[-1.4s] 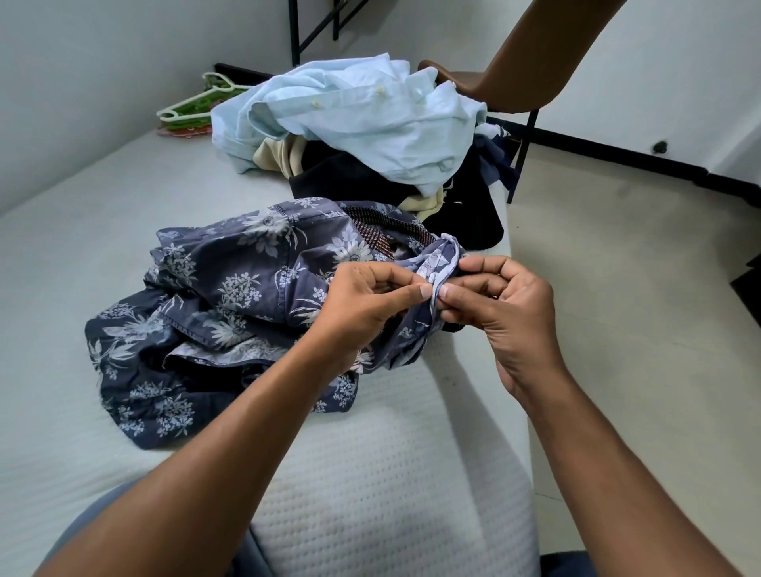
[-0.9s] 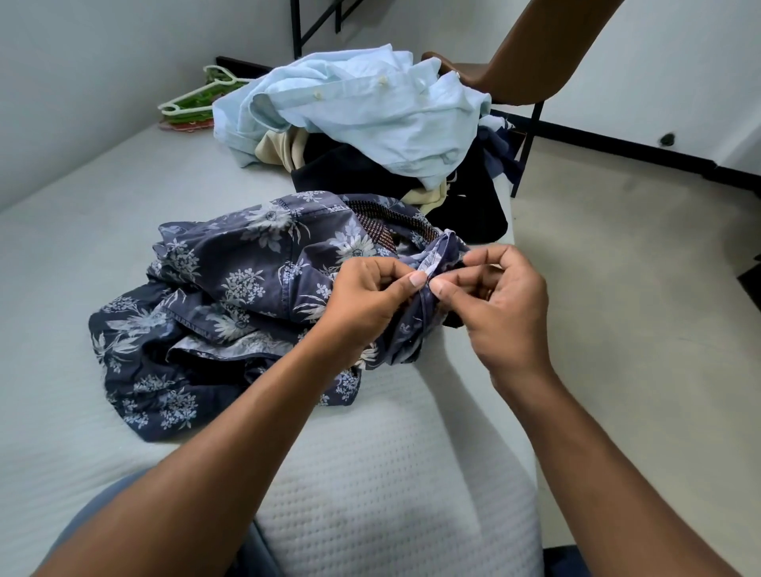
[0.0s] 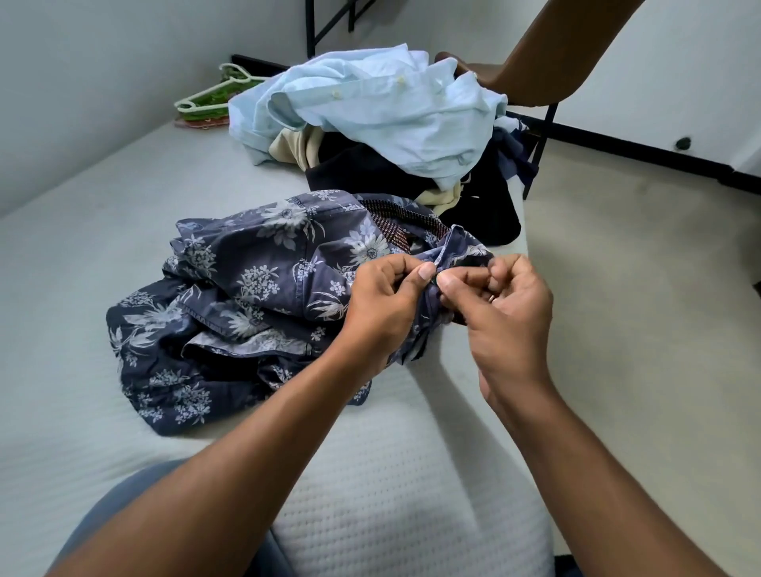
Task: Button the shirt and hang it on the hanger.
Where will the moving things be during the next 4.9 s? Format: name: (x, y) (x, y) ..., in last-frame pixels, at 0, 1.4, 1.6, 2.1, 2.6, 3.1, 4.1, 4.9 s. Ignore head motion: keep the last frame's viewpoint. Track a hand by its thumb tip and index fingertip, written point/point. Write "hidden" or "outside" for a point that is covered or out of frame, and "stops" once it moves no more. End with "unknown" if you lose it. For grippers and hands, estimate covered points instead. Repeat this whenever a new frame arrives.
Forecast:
left hand: (427, 267)/(435, 284) (378, 235)/(399, 252) (380, 221)/(401, 245) (401, 214)/(409, 242) (475, 242)/(440, 267) (470, 264)/(458, 263) (461, 261)/(462, 254) (467, 273)/(464, 270)
right hand: (446, 276)/(493, 276) (445, 283)/(450, 272) (450, 282)/(450, 267) (412, 295)/(422, 300) (502, 241)/(490, 249) (477, 253)/(460, 262) (480, 259)/(512, 241) (478, 272)/(512, 257)

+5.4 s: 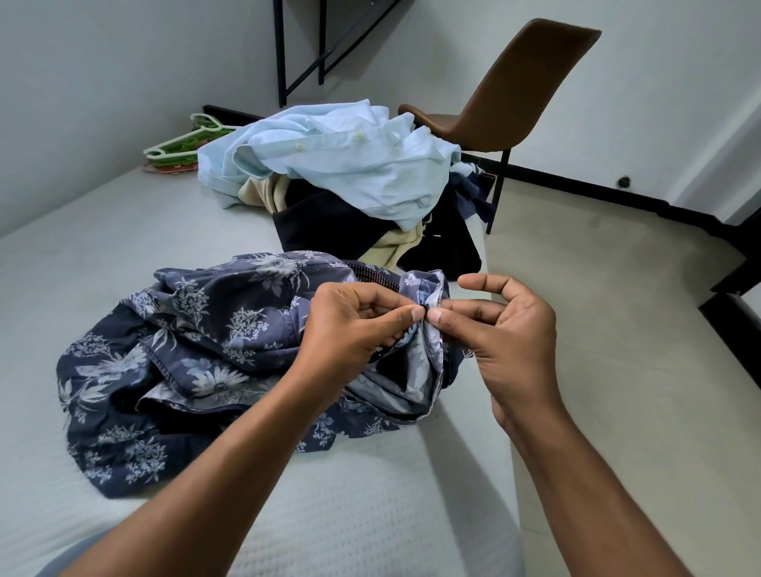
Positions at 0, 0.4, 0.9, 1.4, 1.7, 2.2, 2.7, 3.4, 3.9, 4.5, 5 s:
left hand: (420, 314)/(413, 311) (419, 319)/(411, 317) (424, 319)/(424, 319) (397, 307)/(405, 320) (402, 301)/(404, 316) (389, 301)/(393, 317) (375, 279)/(378, 293) (364, 276)/(364, 286) (338, 259)/(341, 274) (391, 289)/(380, 285) (394, 338)/(402, 305)
right hand: (433, 312)/(461, 284) (431, 320)/(446, 298) (429, 319)/(444, 297) (409, 313)/(426, 300) (419, 309)/(434, 316) (401, 317)/(410, 303) (414, 321)/(410, 322) (432, 294)/(437, 276) (443, 318)/(448, 308) (432, 322)/(415, 317) (459, 280)/(454, 291)

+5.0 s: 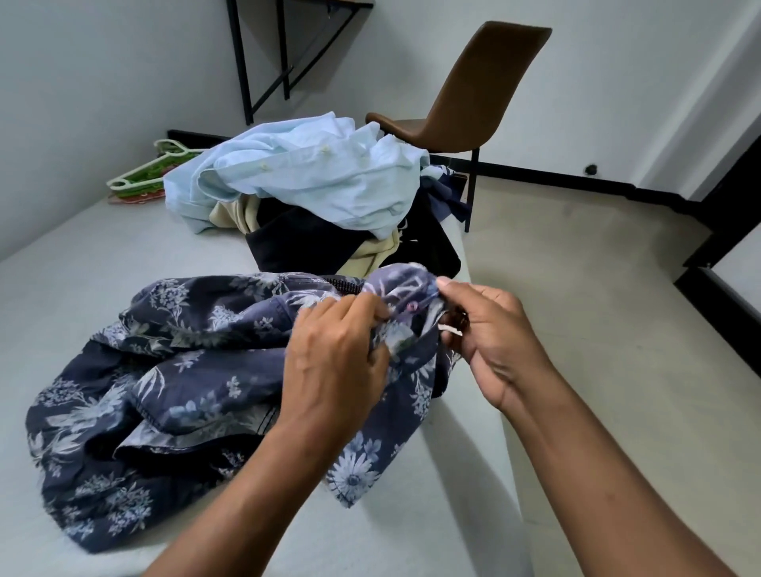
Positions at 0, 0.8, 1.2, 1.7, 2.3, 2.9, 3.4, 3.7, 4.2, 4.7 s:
left hand: (376, 348)/(380, 315) (412, 330)/(406, 317) (385, 313)/(378, 326) (387, 316)/(386, 314) (391, 328)/(386, 320) (383, 325)/(382, 320) (386, 332)/(383, 332) (387, 329)/(390, 328) (372, 321)/(381, 330) (363, 322)/(372, 341)
right hand: (434, 284)/(431, 295) (426, 290)/(413, 301) (415, 319)/(408, 307) (398, 331)/(414, 299) (410, 310)/(425, 289) (397, 315)/(418, 293) (401, 332)/(413, 307) (397, 332)/(419, 306) (387, 329)/(413, 306) (374, 333)/(399, 315)

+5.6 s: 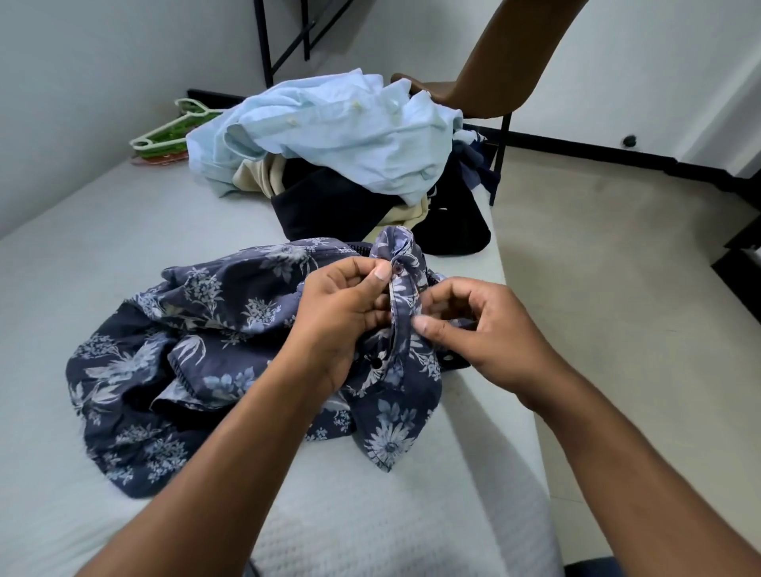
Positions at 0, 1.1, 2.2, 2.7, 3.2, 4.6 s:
navy floral shirt: (252, 345) (235, 334) (258, 342) stops
left hand: (390, 269)/(397, 276) (382, 307)/(395, 281) (412, 297)/(421, 258) (418, 289)/(401, 270) (423, 298)/(406, 279) (410, 301)/(404, 286)
right hand: (414, 325)/(421, 310) (442, 270)/(443, 287) (434, 292)/(435, 308) (447, 298)/(451, 286) (432, 295)/(450, 279) (422, 299)/(439, 275)

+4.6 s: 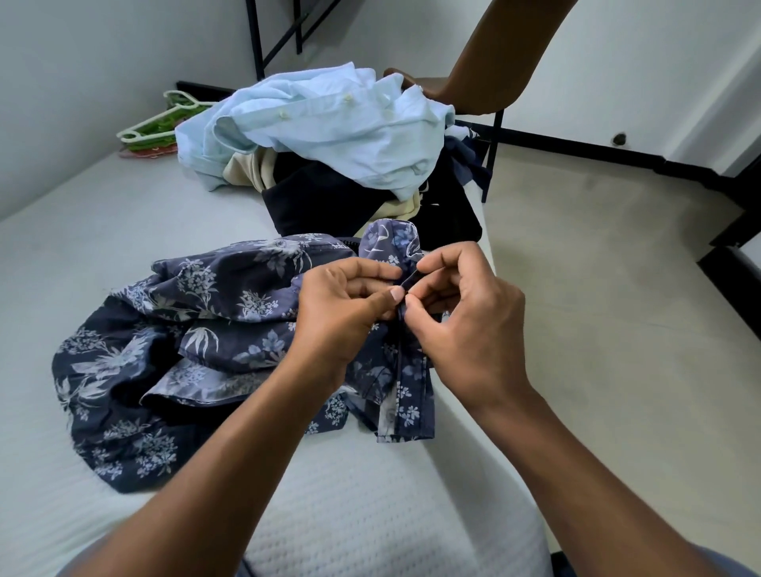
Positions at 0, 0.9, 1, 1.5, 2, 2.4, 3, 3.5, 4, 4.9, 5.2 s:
navy floral shirt: (250, 340) (250, 338) (300, 342) (300, 335) (270, 325) (270, 325) (270, 325) (270, 325) (270, 325) (270, 325) (240, 364)
white plastic hanger: (170, 115) (170, 115) (170, 115) (170, 115) (170, 115) (170, 115) (185, 97) (180, 87) (115, 9) (338, 150) (391, 196)
left hand: (401, 295)/(394, 280) (400, 295)/(401, 289) (348, 232)/(343, 230) (222, 320)/(239, 289) (142, 158)/(160, 164) (190, 209)/(179, 203) (201, 196)/(187, 213) (191, 201)/(184, 212) (27, 76)/(97, 113) (151, 58)/(206, 145) (205, 272)/(198, 274)
right hand: (413, 293)/(429, 269) (450, 277)/(447, 262) (433, 281)/(436, 259) (339, 336)/(321, 319) (184, 131)/(178, 135) (156, 86)/(161, 100) (165, 118)/(162, 125) (160, 107)/(163, 117) (117, 52)/(142, 83) (370, 81)/(367, 110) (418, 141)/(413, 166)

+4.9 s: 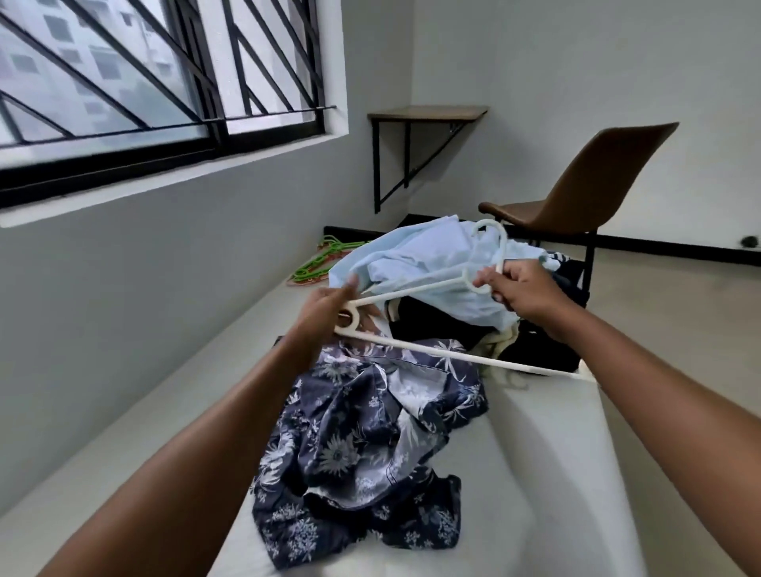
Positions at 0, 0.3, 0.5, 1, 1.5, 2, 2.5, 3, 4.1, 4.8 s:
navy floral shirt: (363, 440) (345, 457) (336, 468) (319, 478) (380, 399) (520, 293) outside outside outside outside
white plastic hanger: (458, 315) (493, 333) (478, 333) (488, 298) outside hidden hidden hidden hidden hidden
left hand: (355, 273)/(373, 313) (348, 386)/(342, 386) (343, 386)/(325, 398) (358, 336)/(362, 336) (512, 10)/(535, 14) unknown
right hand: (481, 268)/(478, 285) (516, 292)/(512, 311) (486, 294)/(488, 312) (504, 275)/(499, 291) (617, 5)/(581, 11) unknown

